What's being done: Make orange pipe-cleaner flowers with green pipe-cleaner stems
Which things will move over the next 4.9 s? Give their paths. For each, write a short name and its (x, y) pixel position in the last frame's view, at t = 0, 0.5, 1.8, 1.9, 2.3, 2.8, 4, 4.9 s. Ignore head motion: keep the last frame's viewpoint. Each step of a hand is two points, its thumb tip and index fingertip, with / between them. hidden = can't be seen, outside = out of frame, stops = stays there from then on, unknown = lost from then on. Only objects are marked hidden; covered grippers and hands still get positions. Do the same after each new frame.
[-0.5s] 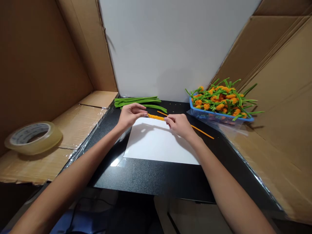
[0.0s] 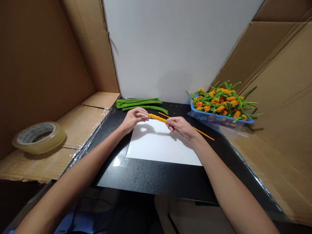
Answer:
coiled orange pipe cleaner: (158, 118) (155, 126) (151, 120) (150, 122) (151, 117) (150, 121) (157, 123) (157, 122)
thin wooden stick: (154, 117) (154, 126) (147, 116) (145, 117) (148, 113) (149, 118) (157, 123) (157, 122)
left hand: (150, 119)/(147, 114) (152, 123)/(144, 118) (145, 113)/(144, 108) (144, 115)/(143, 110) (146, 107)/(145, 105) (149, 114)/(149, 113) (161, 120)/(158, 124) (160, 122)/(158, 124)
right hand: (165, 120)/(168, 128) (164, 127)/(166, 132) (156, 128)/(158, 131) (155, 130)/(157, 134) (156, 123)/(154, 126) (151, 128)/(152, 124) (153, 124)/(162, 122) (156, 123)/(164, 123)

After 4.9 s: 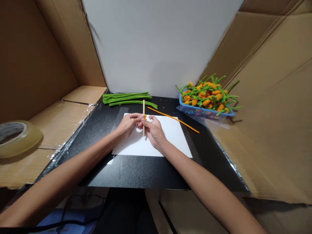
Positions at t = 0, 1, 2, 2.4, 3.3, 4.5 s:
coiled orange pipe cleaner: (144, 118) (137, 114) (131, 111) (132, 113) (134, 116) hidden
thin wooden stick: (144, 118) (128, 109) (123, 111) (123, 111) (137, 111) (140, 114)
left hand: (147, 117)/(145, 119) (144, 121)/(141, 112) (136, 111)/(131, 107) (142, 119)/(139, 113) (131, 119)/(131, 123) (136, 117)/(135, 119)
right hand: (142, 119)/(151, 118) (140, 123)/(142, 126) (140, 120)/(139, 122) (142, 121)/(140, 121) (148, 107)/(142, 111) (154, 107)/(155, 111)

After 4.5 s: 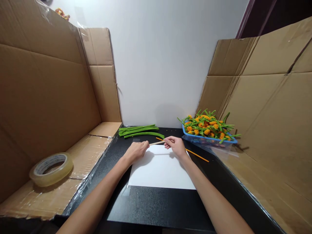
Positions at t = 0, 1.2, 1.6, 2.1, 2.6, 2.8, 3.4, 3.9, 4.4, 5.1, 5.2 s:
coiled orange pipe cleaner: hidden hidden (120, 133) (121, 134) (124, 132) (136, 133) (152, 147) (154, 152) stops
thin wooden stick: (156, 143) (182, 141) (181, 143) stops
green pipe cleaner: hidden hidden hidden (146, 133) (155, 125) (165, 118) (181, 148) (183, 154) (182, 154) (180, 156) (179, 156)
left hand: (148, 146)/(147, 148) (127, 136)/(127, 138) (122, 133)/(122, 134) (123, 133)/(124, 131) (125, 133)/(126, 129) (137, 134)/(138, 133) (152, 149)/(153, 148) (154, 154)/(152, 157) stops
right hand: (163, 137)/(163, 140) (192, 143)/(192, 144) (172, 137)/(170, 139) (131, 135)/(131, 136) (143, 118)/(141, 118) (150, 116)/(145, 115) (161, 147)/(158, 147) (158, 151)/(156, 152) (161, 150)/(159, 152) (159, 152)/(158, 153) (158, 152)/(157, 153)

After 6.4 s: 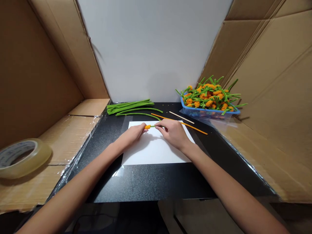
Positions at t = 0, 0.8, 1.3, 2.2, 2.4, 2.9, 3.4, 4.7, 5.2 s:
coiled orange pipe cleaner: (147, 127) (145, 121) (130, 117) (146, 128) (146, 129) (148, 131) (148, 129) (147, 124) (148, 125)
green pipe cleaner: (168, 129) (161, 135) (150, 129) (156, 138) (157, 138) (156, 141) (155, 139) (150, 138) (153, 136)
left hand: (146, 130)/(145, 133) (146, 121)/(139, 115) (132, 117)/(125, 112) (149, 127)/(151, 120) (149, 127)/(152, 121) (151, 129)/(155, 124) (153, 130)/(150, 127) (150, 127)/(147, 123) (145, 123)/(144, 125)
right hand: (156, 127)/(153, 128) (152, 129)/(151, 134) (160, 135)/(159, 129) (161, 123)/(155, 122) (161, 123)/(155, 125) (159, 126)/(153, 126) (156, 124)/(154, 127) (155, 126)/(154, 127) (158, 122)/(156, 122)

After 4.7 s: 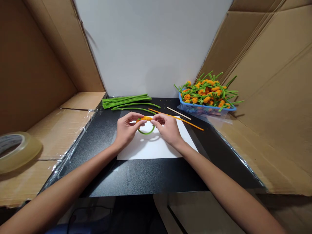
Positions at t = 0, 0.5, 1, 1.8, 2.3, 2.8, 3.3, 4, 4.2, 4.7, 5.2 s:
coiled orange pipe cleaner: (144, 119) (145, 119) (150, 113) (146, 123) (147, 124) (143, 125) (144, 126) (144, 125) (145, 125) (144, 124) (143, 120)
green pipe cleaner: (147, 133) (150, 131) (143, 111) (149, 122) (151, 123) (139, 138) (139, 139) (143, 139) (140, 139) (138, 141) (146, 126)
left hand: (148, 122)/(144, 118) (142, 118)/(141, 119) (120, 105)/(117, 109) (144, 121)/(142, 128) (141, 122)/(139, 129) (147, 128)/(147, 125) (149, 129)/(151, 125) (147, 124)/(148, 124) (146, 122)/(146, 123) (145, 123)/(145, 122) (143, 120)/(142, 120)
right hand: (152, 121)/(151, 122) (155, 117)/(153, 117) (165, 116)/(163, 119) (153, 122)/(152, 126) (157, 124)/(155, 128) (150, 127)/(148, 128) (154, 127)/(152, 127) (151, 127)/(147, 125) (150, 127)/(144, 127) (146, 124)/(145, 132) (142, 131)/(138, 126)

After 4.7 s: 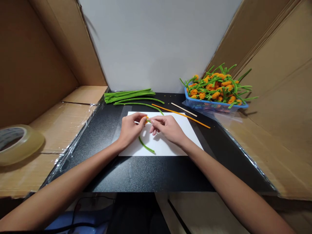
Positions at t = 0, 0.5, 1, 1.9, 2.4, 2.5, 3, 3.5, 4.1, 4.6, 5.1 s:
coiled orange pipe cleaner: (147, 120) (146, 116) (153, 121) (150, 121) (148, 123) (148, 123) (150, 118) (153, 117) (151, 120) (151, 121) (150, 118)
green pipe cleaner: (141, 138) (149, 122) (160, 110) (156, 109) (155, 110) (157, 110) (160, 109) (165, 111) (163, 115) (162, 117) (164, 108)
left hand: (148, 118)/(148, 118) (146, 115)/(145, 116) (156, 119)/(150, 121) (158, 123)/(154, 118) (153, 124)/(148, 126) (153, 124)/(149, 126) (155, 119)/(152, 116) (153, 117)/(153, 112) (154, 119)/(154, 115) (157, 122)/(154, 118) (157, 124)/(152, 116)
right hand: (149, 120)/(148, 128) (145, 127)/(141, 122) (154, 116)/(153, 118) (152, 116)/(157, 105) (151, 116)/(154, 117) (153, 114)/(155, 118) (156, 112)/(157, 113) (154, 114)/(157, 114) (151, 120)/(150, 119) (152, 121)/(150, 121) (151, 116)/(153, 113)

